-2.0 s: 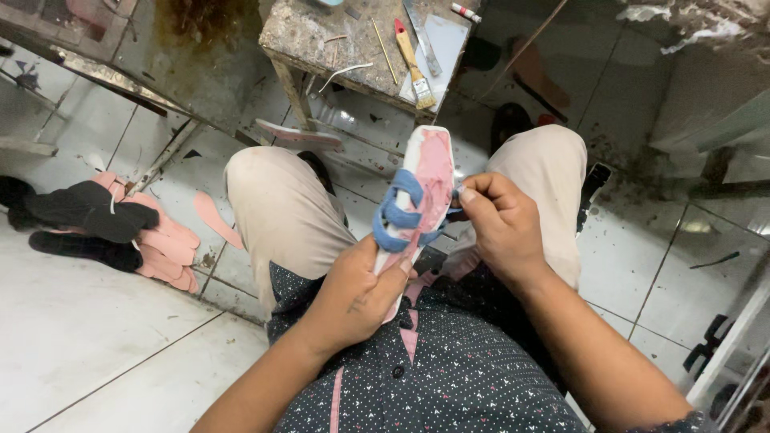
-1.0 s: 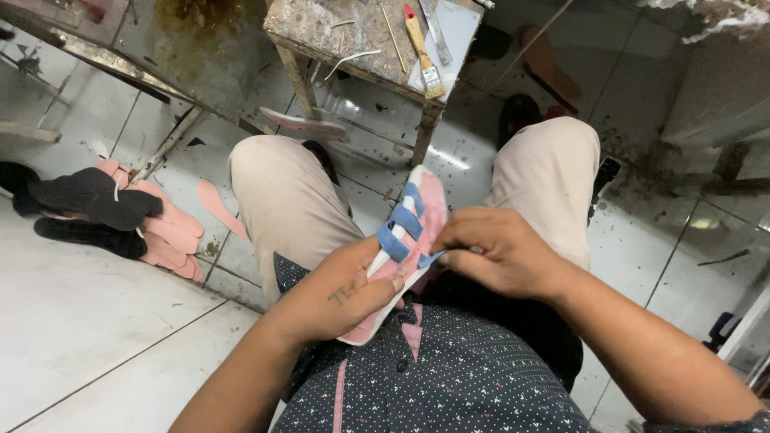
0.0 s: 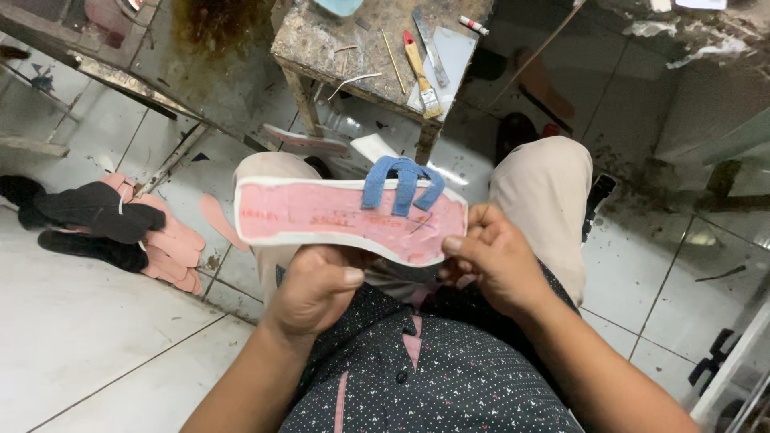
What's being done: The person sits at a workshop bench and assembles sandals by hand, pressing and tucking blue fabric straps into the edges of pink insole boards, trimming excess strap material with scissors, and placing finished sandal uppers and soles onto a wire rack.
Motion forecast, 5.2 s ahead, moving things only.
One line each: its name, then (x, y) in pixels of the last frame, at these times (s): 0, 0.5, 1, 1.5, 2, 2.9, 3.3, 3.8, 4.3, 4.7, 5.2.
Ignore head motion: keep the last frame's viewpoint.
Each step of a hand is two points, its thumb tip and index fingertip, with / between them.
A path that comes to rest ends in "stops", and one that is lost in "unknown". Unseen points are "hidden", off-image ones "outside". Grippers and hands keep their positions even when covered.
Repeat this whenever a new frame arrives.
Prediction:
pink and white insole board: (351, 220) (389, 226) (369, 230) (407, 239) (418, 233) (226, 209) (203, 255) stops
blue woven denim upper: (401, 184) (422, 267) (409, 253) (444, 261) (445, 264) (428, 219) (356, 185) (378, 190) (376, 173) (395, 181) (408, 156)
small pink and white scrap: hidden hidden hidden hidden hidden hidden hidden (389, 134) (440, 163) (452, 126) (476, 189)
left hand: (343, 254)/(376, 212) (404, 267)/(412, 237) (390, 247)/(394, 237) (407, 271)/(406, 251) (411, 279)/(405, 257) (206, 214)/(172, 205) (332, 203)/(365, 196) (365, 177)/(363, 138) (365, 154)/(366, 127) (394, 156)/(399, 143) (386, 169)/(387, 127)
right hand: (448, 245)/(454, 231) (433, 260)/(435, 242) (403, 304)/(409, 293) (417, 296)/(442, 287) (431, 292)/(439, 284) (445, 233)/(446, 206) (399, 267)/(391, 250) (398, 207)/(395, 166) (437, 167)/(440, 159) (445, 140)/(441, 128) (459, 197)/(459, 184)

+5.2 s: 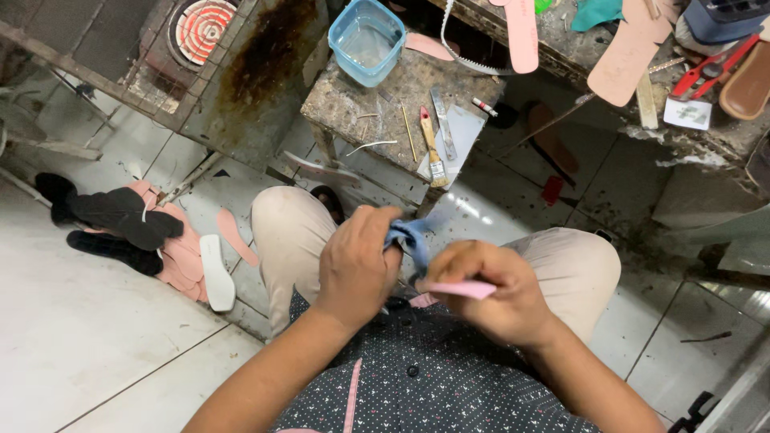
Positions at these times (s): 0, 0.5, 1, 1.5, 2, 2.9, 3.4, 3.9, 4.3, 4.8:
blue woven denim upper: (409, 243) (368, 229) (401, 265) (395, 293) (390, 300) (411, 108) (400, 108) stops
small pink and white scrap: (462, 289) (458, 275) hidden hidden hidden hidden hidden hidden outside outside
left hand: (390, 248)/(393, 215) (364, 215)/(370, 216) (397, 239)/(398, 232) (403, 250)/(403, 241) (402, 255)/(398, 241) (368, 144)/(365, 134) (526, 345)/(600, 334) outside (296, 193)/(301, 196) (292, 197)/(296, 198)
right hand: (447, 293)/(449, 282) (458, 283)/(452, 277) (428, 239)/(426, 205) (424, 257)/(419, 246) (415, 250)/(424, 251) (466, 264)/(467, 263) (564, 248)/(567, 264) (587, 246)/(593, 246) outside outside

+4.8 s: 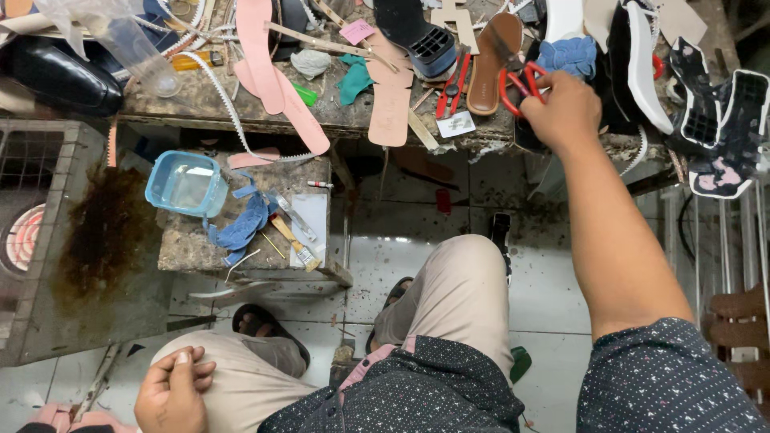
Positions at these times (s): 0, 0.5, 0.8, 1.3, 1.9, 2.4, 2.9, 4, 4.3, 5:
insole with blue woven straps: (565, 42) (565, 36) (563, 41) (481, 141) (276, 330) (243, 387) (254, 378) (216, 394) outside outside
black heeled outsole: hidden hidden hidden hidden hidden hidden hidden (212, 418) outside outside
left hand: (182, 349)/(190, 345) (189, 349)/(195, 346) (192, 352)/(197, 350) (264, 341)/(211, 313) (298, 380)/(246, 309) (222, 390)/(198, 392) (219, 373)/(216, 367) (182, 352)/(185, 356) (201, 403)/(209, 409) (224, 416)/(218, 423)
right hand: (529, 100)/(542, 86) (531, 75)/(572, 25) (571, 45)/(582, 24) (502, 170)/(511, 169) (276, 350)/(248, 278) (245, 356)/(217, 339) (242, 333)/(231, 329) (209, 369)/(162, 355) (238, 421)/(188, 417) (232, 429)/(212, 432)

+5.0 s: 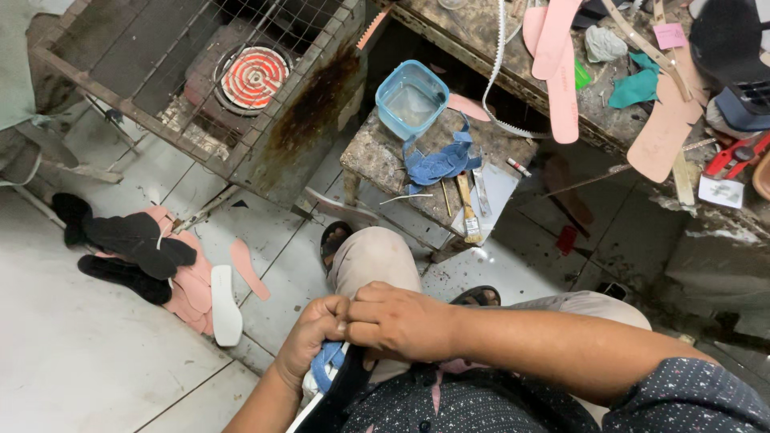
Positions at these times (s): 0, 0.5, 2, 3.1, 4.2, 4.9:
insole with blue woven straps: (322, 375) (328, 381) (319, 364) (331, 379) (422, 345) (409, 346)
black heeled outsole: (343, 387) (348, 399) (340, 382) (348, 400) (445, 355) (420, 338)
left hand: (343, 325)/(334, 328) (347, 324)/(340, 330) (339, 314)/(334, 324) (349, 321)/(337, 329) (425, 342)/(413, 333) (408, 335)/(393, 334)
right hand: (366, 349)/(348, 340) (381, 360)/(371, 350) (372, 358)/(346, 336) (375, 355)/(366, 349) (433, 318)/(423, 310) outside

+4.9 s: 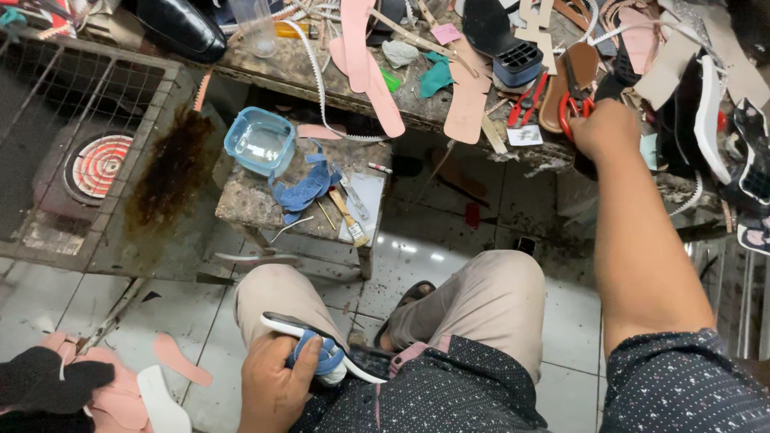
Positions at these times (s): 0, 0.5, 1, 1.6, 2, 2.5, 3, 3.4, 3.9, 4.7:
large red-handled scissors: (574, 102) (570, 150) (397, 329) (399, 334) (392, 327) (326, 322) (367, 270) (458, 240) (568, 108) hidden
insole with blue woven straps: (322, 355) (327, 339) (325, 338) (324, 336) (320, 334) (319, 332) (320, 345) (322, 342) (332, 330) (331, 345)
black heeled outsole: (331, 343) (316, 337) (298, 336) (287, 338) (276, 339) (274, 330) (296, 328) (314, 326) (301, 330) (315, 359)
left hand: (316, 345)/(306, 350) (323, 325)/(314, 337) (331, 327)/(321, 343) (329, 322)/(317, 344) (332, 326)/(314, 350) (334, 329)/(317, 346) (328, 347)/(305, 364) (329, 339)/(318, 353) (341, 335)/(326, 343) (341, 358)/(326, 374)
right hand: (572, 114)/(592, 108) (564, 163)/(563, 149) (452, 339)/(423, 328) (453, 353)/(428, 329) (442, 341)/(426, 321) (364, 339)/(378, 326) (384, 225)/(392, 248) (502, 234)/(479, 227) (548, 118)/(555, 107) (334, 307)/(339, 317)

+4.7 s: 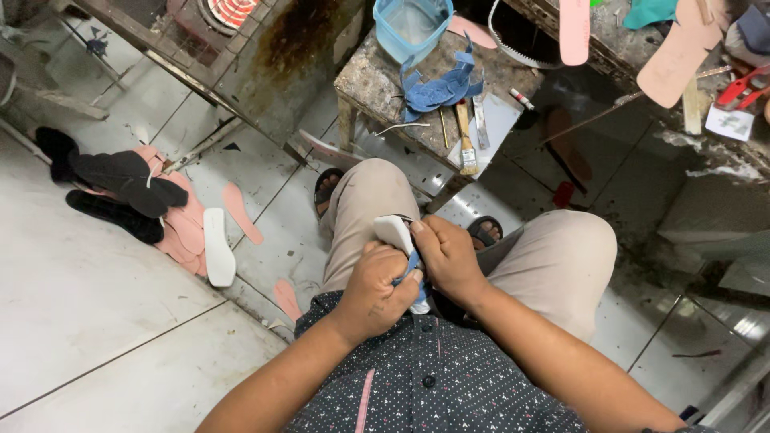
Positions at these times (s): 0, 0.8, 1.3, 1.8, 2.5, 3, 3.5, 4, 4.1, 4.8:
insole with blue woven straps: (407, 262) (422, 273) (425, 242) (427, 287) (341, 202) (343, 202) (302, 196) (332, 226) (296, 188) (221, 200)
black heeled outsole: (423, 271) (437, 263) (483, 258) (435, 243) (407, 262) (404, 254) (404, 254) (392, 278) (387, 276) (499, 266)
left hand: (419, 278)/(399, 286) (434, 306)/(410, 308) (462, 316)/(441, 318) (430, 352)/(425, 344) (356, 210)/(318, 190) (349, 227)/(320, 197) (300, 215)/(268, 192) (367, 227)/(346, 197) (351, 213)/(344, 195) (272, 213)/(267, 187)
right hand: (417, 227)/(417, 239) (425, 219)/(421, 238) (444, 189)/(459, 213) (427, 199)/(433, 221) (427, 246)/(428, 233) (408, 225)/(406, 217) (411, 265)/(414, 256) (364, 263)/(396, 241) (357, 258)/(389, 241) (507, 277)/(510, 268)

